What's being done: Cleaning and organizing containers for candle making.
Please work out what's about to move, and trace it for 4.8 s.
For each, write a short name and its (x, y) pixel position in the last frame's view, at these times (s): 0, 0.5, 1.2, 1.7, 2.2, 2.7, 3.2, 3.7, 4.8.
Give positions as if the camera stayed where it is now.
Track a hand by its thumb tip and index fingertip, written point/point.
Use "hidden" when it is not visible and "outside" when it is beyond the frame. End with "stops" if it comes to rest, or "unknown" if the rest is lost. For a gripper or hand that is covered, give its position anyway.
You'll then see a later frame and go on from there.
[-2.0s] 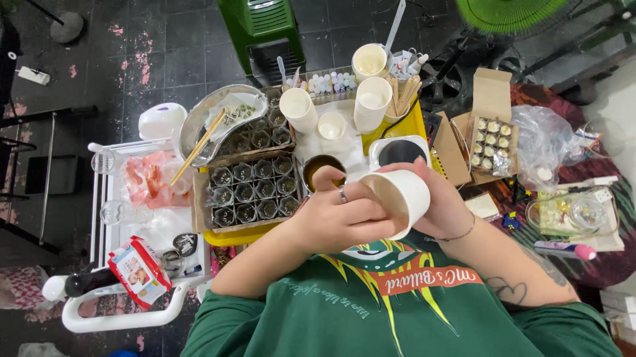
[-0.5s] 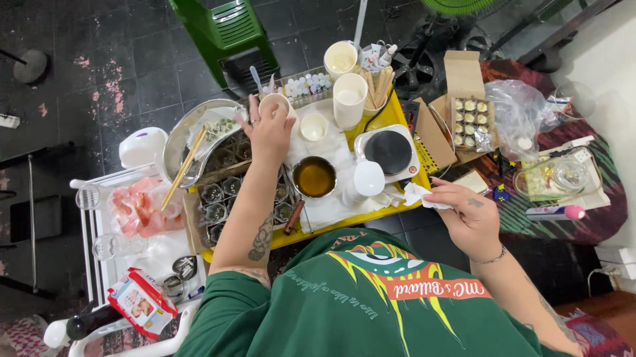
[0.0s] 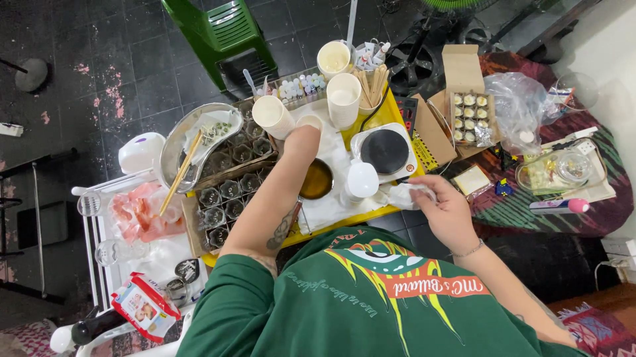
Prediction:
white paper cup: (310, 125) (320, 129) (344, 148) (326, 153) (320, 202) (306, 198) (306, 209) (313, 202) (361, 257)
crumpled white tissue: (405, 195) (388, 190) (387, 176) (387, 165) (363, 180) (335, 199) hidden hidden (361, 239)
left hand: (310, 139)/(312, 139) (325, 149)/(321, 147) (343, 170)/(344, 152) (339, 167)/(314, 133) (341, 224)/(312, 168) (334, 223)/(299, 189) (290, 203)/(300, 168) (286, 182)/(299, 164) (338, 271)/(336, 268)
right hand: (416, 193)/(409, 185) (371, 202)/(373, 170) (345, 204)/(351, 172) (378, 208)/(387, 145) (352, 210)/(343, 207) (333, 216)/(310, 205) (333, 226)/(322, 234) (321, 225)/(318, 216) (377, 250)/(374, 245)

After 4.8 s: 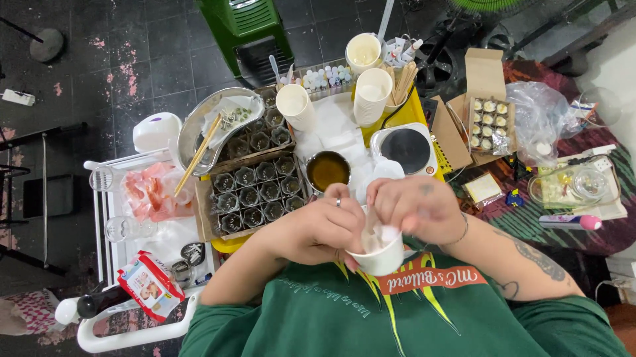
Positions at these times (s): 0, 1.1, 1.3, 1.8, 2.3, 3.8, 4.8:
white paper cup: (378, 248) (368, 196) (286, 95) (291, 74) (301, 82) (230, 159) (230, 159)
crumpled white tissue: (378, 230) (406, 187) (411, 184) (478, 178) (422, 193) (452, 224) (452, 224)
left hand: (354, 260)/(353, 256) (347, 212)/(360, 223) (293, 126)/(291, 120) (294, 94)/(293, 92) (302, 103)/(297, 102) (195, 135)/(197, 128) (203, 134)/(190, 114)
right hand: (398, 241)/(393, 237) (400, 183)/(375, 180) (429, 174)/(404, 164) (489, 181)/(477, 166) (426, 195)/(428, 188) (554, 193)/(553, 199) (469, 196)/(477, 191)

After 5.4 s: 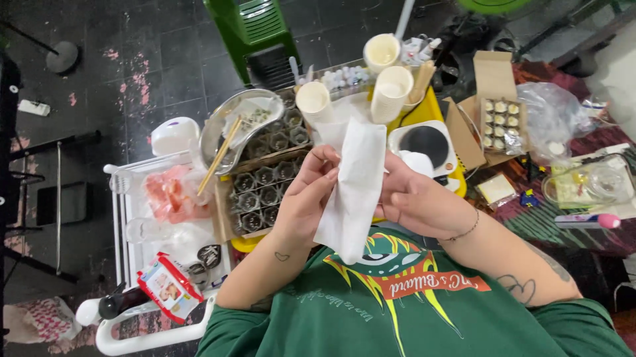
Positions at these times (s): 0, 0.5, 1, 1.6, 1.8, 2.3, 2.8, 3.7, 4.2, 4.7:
white paper towel sheet: (354, 188) (349, 203) (322, 219) (352, 221) (370, 210) (401, 205) (376, 195) (386, 200) (391, 214) (383, 215)
left hand: (336, 174)/(336, 157) (339, 181)/(347, 161) (332, 168)/(330, 157) (339, 163)/(355, 144) (345, 170)/(332, 132) (282, 180)/(310, 148) (344, 212)/(301, 146) (326, 194)/(340, 172) (359, 209)/(365, 187) (352, 203)/(340, 197)
right hand: (400, 195)/(359, 140) (377, 199)/(373, 117) (400, 176)/(380, 146) (369, 201)/(368, 132) (400, 190)/(405, 129) (414, 177)/(412, 171) (405, 187)/(388, 170) (413, 196)/(414, 179) (413, 215)/(412, 199) (417, 200)/(407, 202)

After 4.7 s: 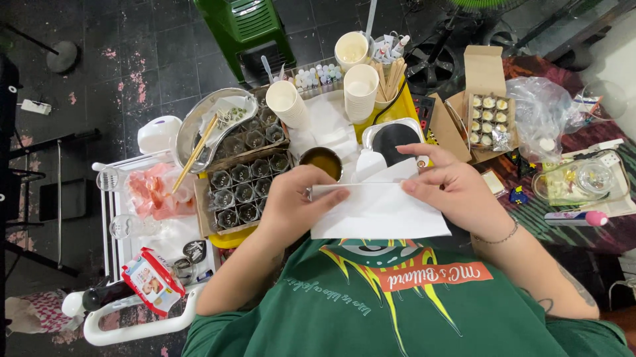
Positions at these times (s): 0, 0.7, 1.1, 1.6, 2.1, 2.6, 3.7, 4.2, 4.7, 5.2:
white paper cup: (361, 82) (361, 82) (361, 82) (361, 82) (361, 82) (361, 82) (371, 73) (372, 54) (317, 138) (342, 140)
white paper towel sheet: (378, 206) (339, 224) (361, 212) (360, 202) (362, 196) (367, 199) (451, 179) (428, 170) (424, 157) (401, 133)
left hand: (345, 197)/(333, 191) (359, 185)/(345, 180) (362, 170)/(360, 141) (343, 176)/(346, 164) (350, 182)/(355, 164) (341, 192)/(359, 185) (361, 95)/(369, 86) (374, 86)/(365, 78) (328, 154)/(311, 128) (386, 208)/(364, 151)
right hand: (411, 189)/(402, 192) (403, 136)/(360, 145) (361, 192)/(345, 163) (379, 181)/(369, 153) (382, 173)/(375, 161) (398, 176)/(383, 177) (454, 174)/(442, 157) (427, 166)/(420, 152) (425, 152)/(421, 139) (402, 130)/(400, 116)

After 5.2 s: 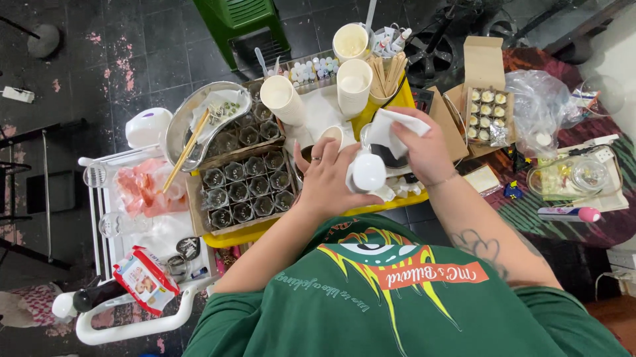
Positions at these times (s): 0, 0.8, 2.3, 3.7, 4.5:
white paper cup: (333, 140) (339, 128) (344, 132) (339, 133) (363, 128)
white paper towel sheet: (394, 130) (374, 121) (378, 127) hidden hidden
white spray bottle: (366, 174) (365, 160) (371, 165) stops
left hand: (378, 206)/(356, 148) (377, 183)/(362, 150) (380, 191)/(364, 153) (346, 146)/(361, 137) (363, 142)/(377, 136)
right hand: (395, 127)/(392, 112) (379, 120)/(363, 104) (375, 126)/(364, 114) (355, 200)/(366, 139) (354, 186)/(363, 151)

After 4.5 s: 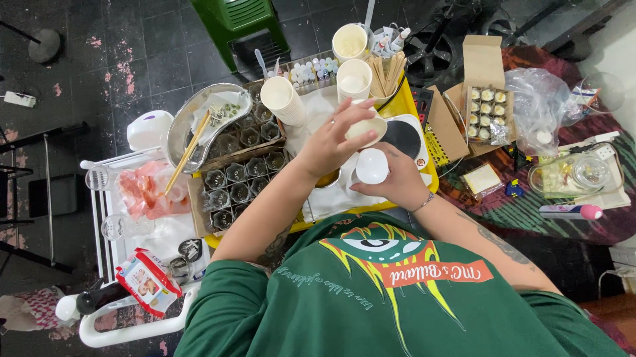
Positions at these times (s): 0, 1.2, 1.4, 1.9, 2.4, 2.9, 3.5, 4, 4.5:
white paper cup: (364, 128) (324, 161) (311, 171) (277, 172) (261, 177) (272, 188) (282, 190) (289, 196) (283, 190)
white paper towel sheet: hidden (350, 186) (331, 190) (288, 200) (291, 184) (277, 193) (288, 194) (283, 201) (308, 207)
left hand: (364, 142)/(378, 136) (336, 184)/(325, 141) (300, 171)/(310, 144) (241, 167)/(268, 150) (255, 200)/(252, 168) (289, 187)/(284, 171) (254, 169)/(296, 178) (261, 164)/(289, 168) (287, 202)/(263, 169)
right hand: (355, 186)/(364, 151) (352, 174)/(339, 171) (335, 200)/(319, 188) (295, 204)/(283, 190) (293, 194)/(273, 177) (286, 221)/(264, 216) (297, 228)/(275, 223) (294, 217)/(275, 215) (304, 197)/(291, 193)

